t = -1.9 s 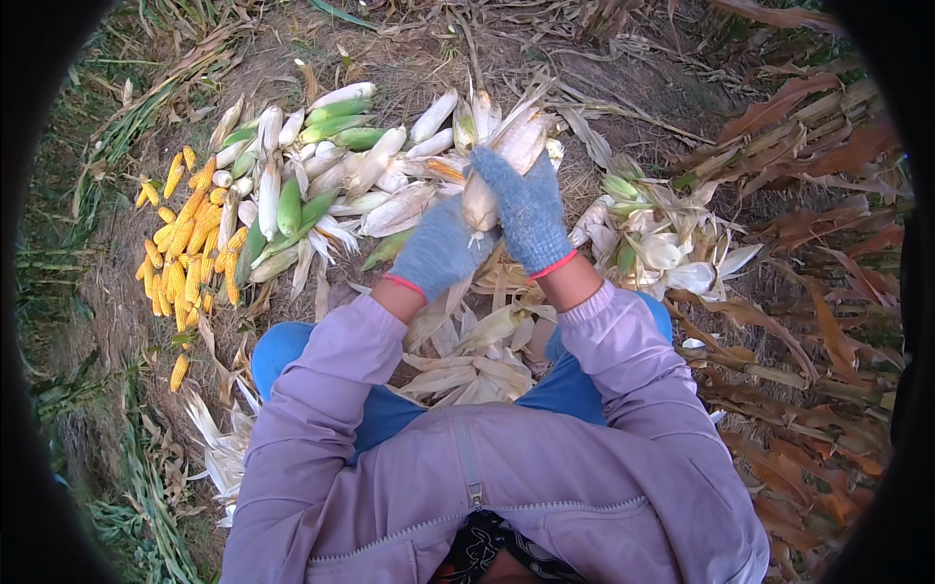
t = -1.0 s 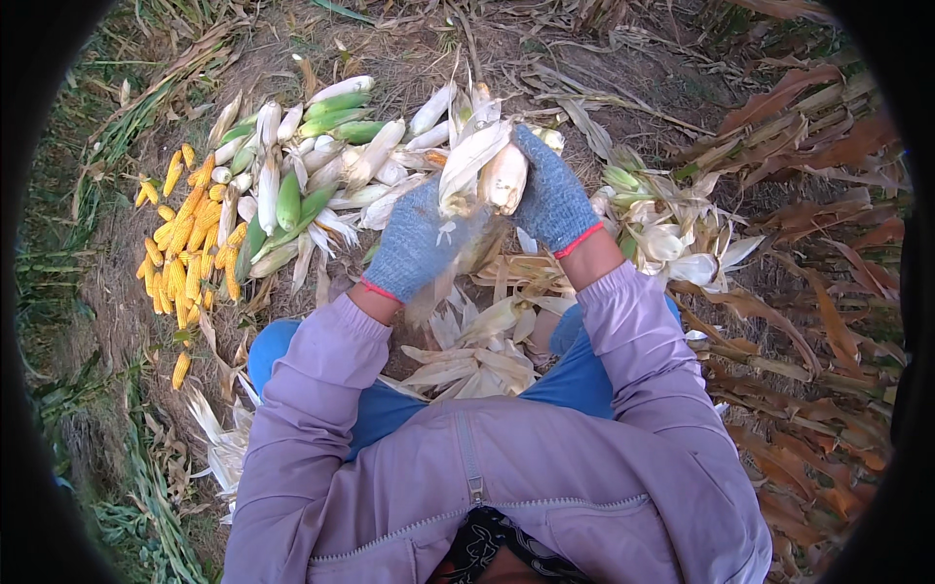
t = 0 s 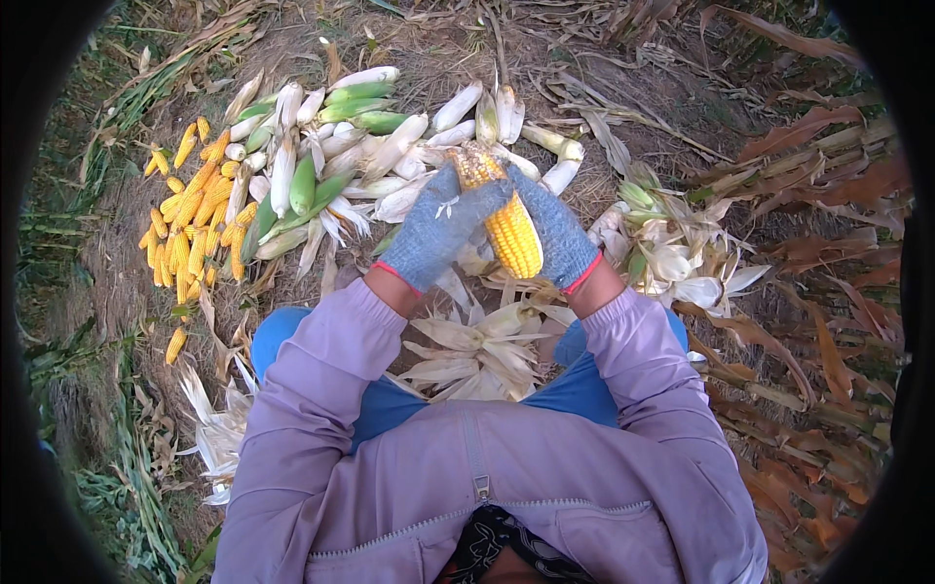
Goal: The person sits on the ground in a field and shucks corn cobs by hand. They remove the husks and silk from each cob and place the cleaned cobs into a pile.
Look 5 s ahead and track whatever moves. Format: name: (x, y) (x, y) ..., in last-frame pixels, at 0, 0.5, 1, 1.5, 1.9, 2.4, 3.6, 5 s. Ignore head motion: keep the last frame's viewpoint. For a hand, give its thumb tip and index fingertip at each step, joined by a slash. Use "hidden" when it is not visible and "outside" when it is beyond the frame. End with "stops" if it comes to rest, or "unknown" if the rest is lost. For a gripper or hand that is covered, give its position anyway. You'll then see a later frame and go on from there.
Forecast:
short yellow corn cob with patchy kernels: (501, 215) (477, 192) (482, 189) (476, 191) (477, 185) (492, 180) (504, 184) (525, 195)
left hand: (499, 181)/(501, 167) (461, 157)/(457, 136) (442, 150)/(450, 134) (439, 156)/(444, 137) (431, 154)/(440, 151) (431, 154)/(434, 157) (474, 184)/(467, 188) (476, 182)/(471, 169)
right hand: (514, 178)/(483, 170) (498, 189)/(471, 179) (501, 197)/(486, 186) (492, 210)/(485, 188) (491, 201)/(491, 181) (501, 193)/(482, 184) (509, 189)/(488, 178) (527, 189)/(504, 178)

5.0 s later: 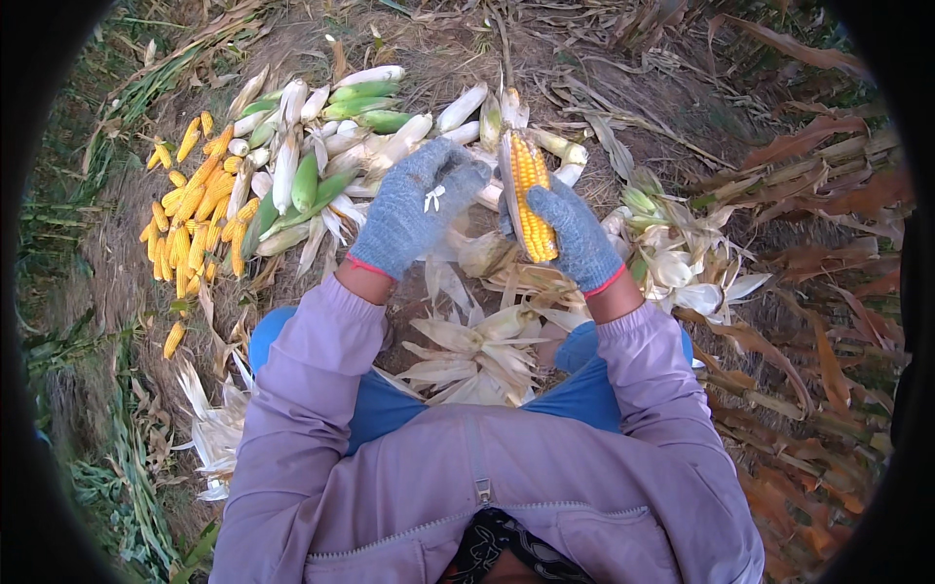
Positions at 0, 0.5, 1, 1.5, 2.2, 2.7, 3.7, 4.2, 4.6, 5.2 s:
short yellow corn cob with patchy kernels: (529, 197) (496, 202) (528, 196) (540, 189) (537, 192) (536, 193) (462, 189) (462, 196) (466, 212) (463, 197)
left hand: (480, 183)/(476, 170) (467, 187)/(465, 169) (450, 173)/(457, 165) (508, 249)/(526, 220) (495, 261)/(519, 234) (512, 247)/(520, 224) (476, 164)/(466, 155) (481, 165)/(471, 155) (472, 183)/(487, 167) (444, 138)/(460, 148)
right hand: (531, 191)/(508, 179) (487, 229)/(497, 169) (536, 186)/(509, 177) (569, 163)/(526, 161) (552, 167)/(526, 176) (548, 169)/(528, 176) (464, 227)/(494, 168) (468, 238)/(489, 177) (477, 274)/(459, 242) (461, 249)/(485, 195)

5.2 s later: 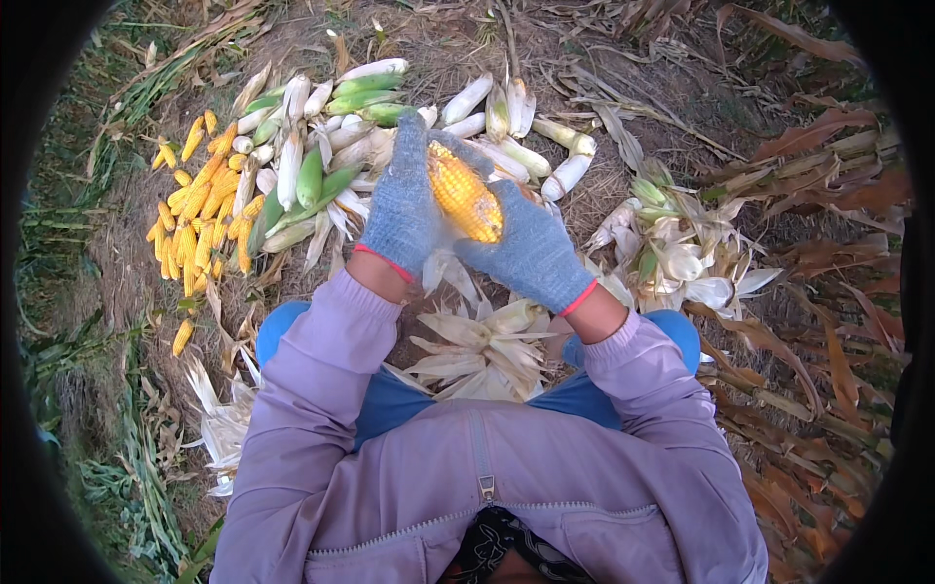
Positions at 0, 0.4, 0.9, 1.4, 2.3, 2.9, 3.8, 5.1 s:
short yellow corn cob with patchy kernels: (465, 193) (463, 199) (471, 193) (478, 194) (483, 198) (555, 155) (586, 188) hidden
left hand: (443, 133)/(460, 142) (469, 163)/(456, 150) (415, 133)/(453, 127) (446, 168)/(452, 147) (470, 172)/(452, 150) (486, 287)/(490, 265) (472, 278)/(485, 261) (467, 272)/(479, 247)
right hand: (464, 246)/(488, 189) (469, 245)/(495, 198) (472, 248)/(498, 191) (481, 244)/(500, 189) (498, 223)/(490, 198) (586, 154)/(532, 158) (599, 166)/(581, 169) (582, 251)/(587, 251)

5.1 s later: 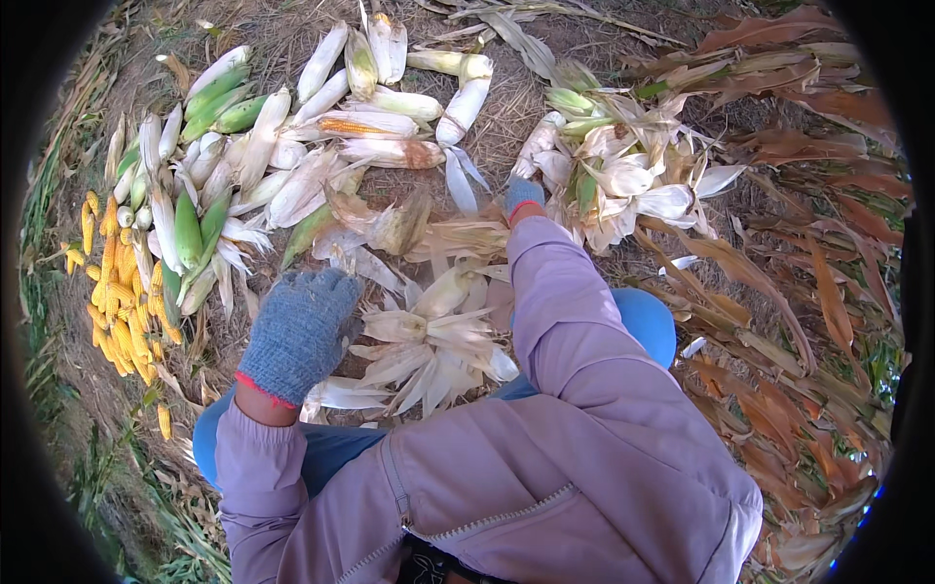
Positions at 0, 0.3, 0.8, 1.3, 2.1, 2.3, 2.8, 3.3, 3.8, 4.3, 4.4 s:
large corn cob with pale husk: (538, 149) (536, 143) (548, 187) (277, 460) (138, 404) (154, 369) (185, 321) (247, 332) (463, 171) (395, 177) (314, 282)
left hand: (352, 325)/(355, 288) (361, 310)/(362, 270) (353, 331)/(352, 286) (349, 327)/(297, 236) (147, 249)/(154, 201) (160, 220)/(170, 188) (212, 205)/(203, 173) (204, 212)/(209, 170) (173, 236)/(184, 229) (172, 234)/(166, 201) (201, 234)/(192, 190)
right hand: (505, 191)/(511, 188) (503, 177)/(506, 174) (532, 182)/(533, 182) (371, 310)/(367, 245) (301, 302)/(310, 192) (312, 293)/(319, 190) (292, 281)/(311, 185) (311, 224)/(309, 199) (543, 54)/(485, 46) (414, 114)/(424, 85) (366, 177)/(360, 129)

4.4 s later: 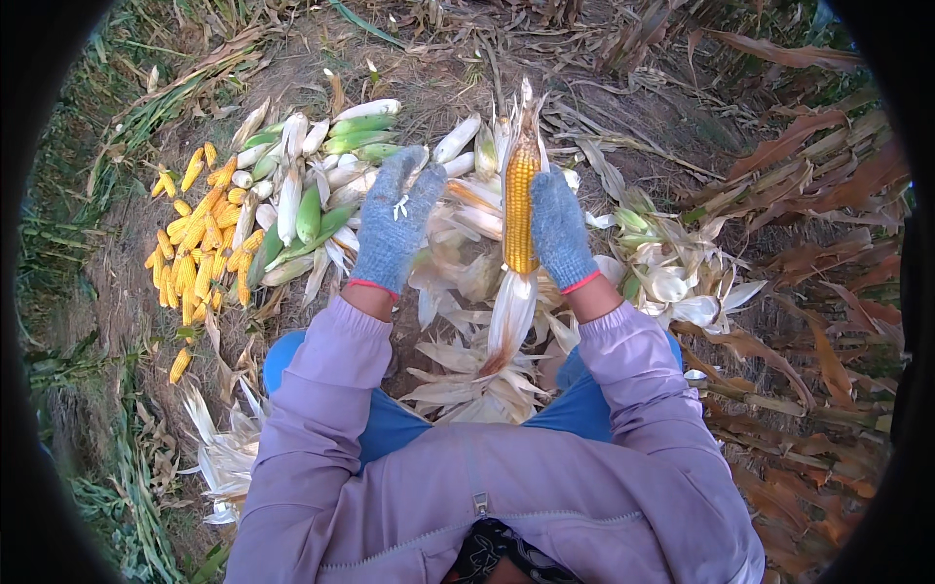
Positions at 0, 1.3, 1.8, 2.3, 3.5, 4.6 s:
large corn cob with pale husk: (522, 201) (488, 199) (547, 175) (535, 181) (526, 153) (455, 207)
left hand: (431, 176)/(424, 155) (394, 171)/(431, 158) (342, 163)/(381, 148) (421, 183)/(382, 148) (438, 198)/(424, 172) (427, 172)/(454, 151)
right hand: (521, 197)/(523, 173) (466, 228)/(482, 203) (580, 165)/(563, 162) (536, 174)/(551, 159) (503, 205)/(527, 179) (495, 265)/(473, 221)

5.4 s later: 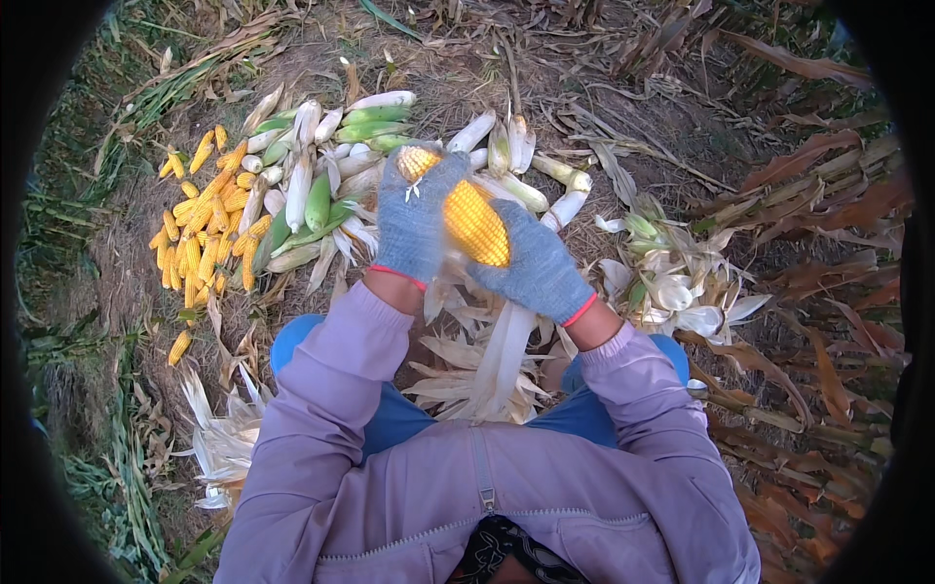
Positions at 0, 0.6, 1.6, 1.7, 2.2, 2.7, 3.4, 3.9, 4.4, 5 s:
large corn cob with pale husk: (460, 209) (486, 190) (457, 222) (454, 223) (484, 205) (471, 215) (478, 191) (523, 218) (528, 235) (536, 235)
left hand: (461, 164)/(451, 154) (397, 137)/(424, 123) (401, 140)/(409, 126) (396, 138)/(403, 125) (354, 131)/(363, 121) (416, 173)/(406, 155) (467, 229)/(449, 183) (518, 267)/(486, 210) (521, 289)/(510, 242) (529, 281)/(506, 222)
right hand: (472, 266)/(490, 206) (485, 266)/(497, 204) (475, 288)/(477, 224) (475, 287)/(481, 222) (501, 261)/(518, 203) (501, 257)/(512, 200) (520, 219)/(527, 182) (527, 205)/(511, 197) (568, 181)/(545, 179) (612, 151)/(593, 159)

